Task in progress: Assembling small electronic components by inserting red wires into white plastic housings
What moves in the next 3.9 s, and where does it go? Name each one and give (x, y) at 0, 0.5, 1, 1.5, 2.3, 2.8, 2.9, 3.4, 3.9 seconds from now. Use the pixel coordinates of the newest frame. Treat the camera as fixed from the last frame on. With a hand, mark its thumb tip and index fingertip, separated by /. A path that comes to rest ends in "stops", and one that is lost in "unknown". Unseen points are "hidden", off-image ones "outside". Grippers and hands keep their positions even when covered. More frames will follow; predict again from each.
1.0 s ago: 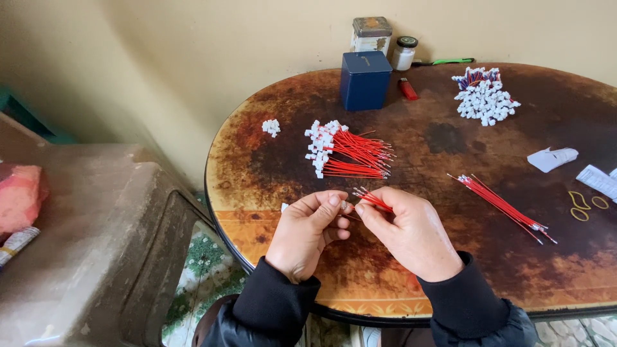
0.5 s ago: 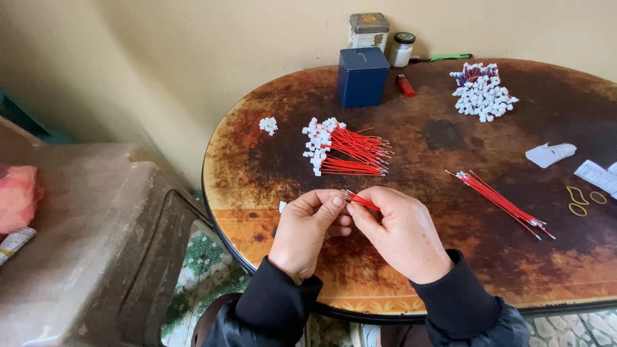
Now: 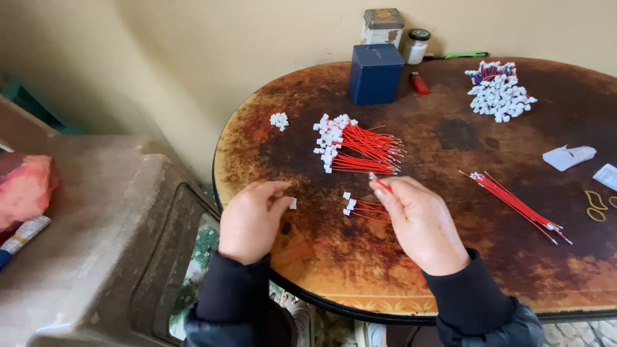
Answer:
small bunch of red wires: (382, 184) (377, 182) (376, 195) (386, 196) stops
white plastic housing: (292, 203) hidden hidden hidden (350, 196) (347, 197) (346, 196) (349, 196) (353, 198)
left hand: (290, 200)/(288, 187) (307, 202)/(308, 198) (353, 198)/(354, 191) (356, 197)/(358, 199) (347, 195)/(350, 188) stops
right hand: (375, 187)/(373, 195) (375, 188)/(370, 193) (369, 197)/(363, 199) (370, 198)/(366, 206) (372, 198)/(371, 207) (374, 195)/(371, 207) (374, 198)/(372, 208) stops

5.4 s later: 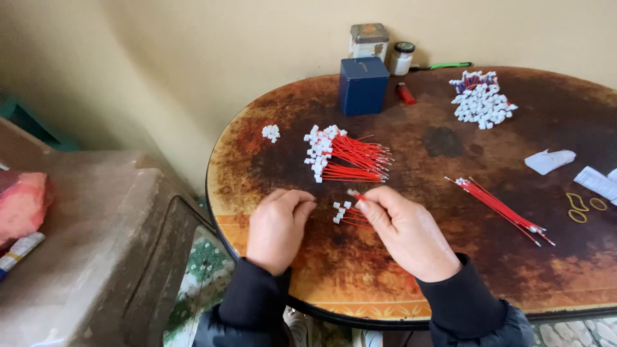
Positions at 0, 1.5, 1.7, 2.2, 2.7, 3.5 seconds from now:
small bunch of red wires: (359, 197) (378, 202) (378, 203) (377, 202) (375, 203) (374, 189)
left hand: (314, 203)/(312, 200) (339, 204)/(345, 200) (340, 205)/(347, 201) (338, 205)/(342, 199) (341, 208)/(346, 201) (330, 205)/(335, 198)
right hand: (363, 204)/(359, 205) (362, 210)/(358, 208) (361, 208)/(359, 208) (362, 209)/(361, 211) (361, 212)/(361, 212) (370, 191)/(364, 201)

